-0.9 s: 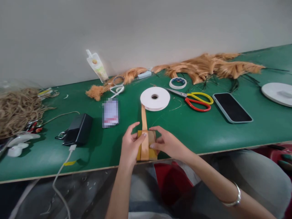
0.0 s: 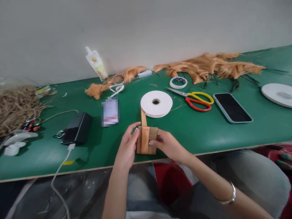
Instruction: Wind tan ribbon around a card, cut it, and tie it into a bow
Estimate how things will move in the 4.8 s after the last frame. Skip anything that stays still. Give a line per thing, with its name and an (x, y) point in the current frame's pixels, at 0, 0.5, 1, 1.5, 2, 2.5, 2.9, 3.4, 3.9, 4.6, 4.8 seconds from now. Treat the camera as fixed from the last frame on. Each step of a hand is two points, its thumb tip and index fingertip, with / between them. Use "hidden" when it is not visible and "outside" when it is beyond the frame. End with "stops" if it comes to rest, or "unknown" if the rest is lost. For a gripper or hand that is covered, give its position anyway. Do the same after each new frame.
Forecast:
cardboard card wrapped with tan ribbon: (147, 141) (146, 145) (145, 136) (149, 140) (145, 145) (145, 148) (147, 138) (148, 138) (147, 139) (148, 136) (147, 137)
white spool of tan ribbon: (156, 103) (156, 103) (156, 103) (156, 103) (158, 105) (159, 97) stops
left hand: (140, 127)/(140, 123) (147, 130)/(138, 121) (142, 127)/(140, 124) (149, 128)/(141, 119) (148, 134)/(140, 123) (148, 135)/(141, 126) (144, 129)/(139, 124) (149, 129)/(138, 120) stops
right hand: (149, 142)/(149, 138) (153, 139)/(148, 130) (150, 138)/(146, 141) (150, 139)/(149, 130) (166, 118)/(166, 121) (155, 141)/(147, 141) (153, 139)/(151, 142) (151, 141)/(148, 131) (157, 136)/(147, 134) (153, 137)/(152, 122) (156, 134)/(151, 122)

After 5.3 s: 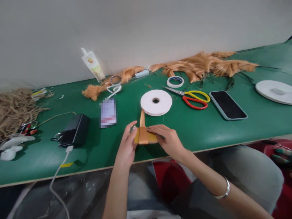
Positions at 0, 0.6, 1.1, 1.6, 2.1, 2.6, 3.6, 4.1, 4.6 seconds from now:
cardboard card wrapped with tan ribbon: (146, 136) (144, 137) (141, 145) (143, 146) (142, 145) (147, 134) (146, 136) (145, 135) (140, 142)
left hand: (138, 125)/(136, 121) (145, 132)/(135, 121) (144, 138)/(135, 126) (143, 136)/(137, 128) (145, 133)/(148, 126) (140, 126)/(145, 126) (137, 126)/(137, 121) (148, 132)/(136, 120) (142, 137)/(131, 122)
right hand: (155, 133)/(145, 132) (149, 134)/(149, 131) (166, 119)/(161, 112) (153, 145)/(148, 145) (153, 144)/(150, 146) (153, 135)/(152, 136) (155, 135)/(148, 135) (150, 137)/(149, 120) (170, 111)/(167, 107)

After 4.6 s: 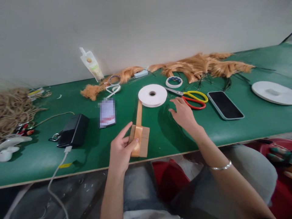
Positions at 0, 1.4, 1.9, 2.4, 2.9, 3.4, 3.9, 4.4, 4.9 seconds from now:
cardboard card wrapped with tan ribbon: (139, 141) (145, 136) (143, 135) (148, 131) (145, 136) (143, 133) (145, 130) (141, 133) (141, 139)
white spool of tan ribbon: (152, 94) (152, 94) (152, 94) (152, 94) (152, 94) (152, 94) (152, 94) (154, 108) (150, 92)
left hand: (141, 137)/(130, 122) (146, 134)/(135, 122) (142, 131)/(135, 122) (142, 129)/(136, 121) (148, 134)/(135, 120) (138, 128)/(134, 121) (146, 133)/(134, 121) (143, 134)/(129, 120) (142, 138)/(130, 123)
right hand: (169, 111)/(166, 106) (149, 138)/(149, 119) (153, 136)/(143, 134) (152, 130)/(149, 126) (151, 131)/(148, 119) (153, 132)/(144, 132) (150, 130)/(145, 124) (152, 123)/(151, 127) (150, 137)/(142, 136)

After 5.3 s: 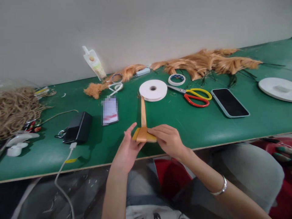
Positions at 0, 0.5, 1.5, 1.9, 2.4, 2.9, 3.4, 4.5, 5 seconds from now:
cardboard card wrapped with tan ribbon: (144, 135) (147, 131) (146, 127) (149, 124) (146, 130) (148, 125) (146, 133) (140, 142) (146, 127)
left hand: (128, 127)/(135, 122) (146, 132)/(137, 122) (130, 123)/(137, 120) (147, 130)/(137, 120) (148, 131)/(136, 119) (146, 131)/(138, 123) (147, 132)/(138, 122) (137, 133)/(127, 124) (144, 136)/(133, 125)
right hand: (155, 133)/(148, 134) (152, 131)/(148, 119) (154, 129)/(146, 128) (152, 127)/(148, 125) (160, 131)/(147, 119) (152, 129)/(149, 131) (151, 133)/(150, 122) (150, 140)/(141, 141) (149, 134)/(146, 126)

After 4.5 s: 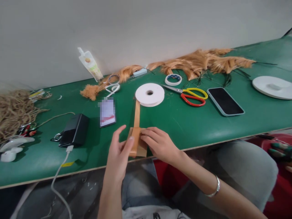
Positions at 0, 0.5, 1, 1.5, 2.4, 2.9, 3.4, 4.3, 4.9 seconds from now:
cardboard card wrapped with tan ribbon: (137, 142) (143, 127) (139, 133) (142, 127) (143, 124) (145, 123) (141, 132) (141, 135) (142, 136)
left hand: (133, 134)/(124, 125) (141, 136)/(130, 126) (141, 133)/(129, 122) (135, 130)/(128, 121) (144, 138)/(142, 134) (138, 136)/(140, 140) (146, 142)/(133, 123) (145, 133)/(133, 122) (145, 134)/(134, 124)
right hand: (147, 140)/(139, 141) (146, 134)/(143, 127) (146, 134)/(144, 121) (149, 131)/(142, 131) (146, 127)/(144, 125) (147, 125)/(146, 124) (144, 132)/(143, 124) (150, 125)/(146, 121) (149, 135)/(143, 136)

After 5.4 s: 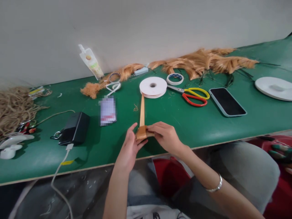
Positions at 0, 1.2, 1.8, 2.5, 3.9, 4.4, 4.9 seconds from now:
cardboard card wrapped with tan ribbon: (144, 133) (145, 121) (147, 120) (144, 129) (146, 125) (142, 128) (146, 121)
left hand: (131, 128)/(136, 123) (144, 131)/(141, 129) (140, 133)/(140, 137) (146, 142)/(140, 125) (148, 132)/(143, 124) (145, 131)/(133, 119) (145, 129)/(137, 121)
right hand: (154, 130)/(146, 134) (148, 123)/(148, 117) (150, 121)/(150, 114) (147, 128)/(146, 119) (149, 127)/(145, 122) (154, 131)/(145, 118) (152, 123)/(147, 122)

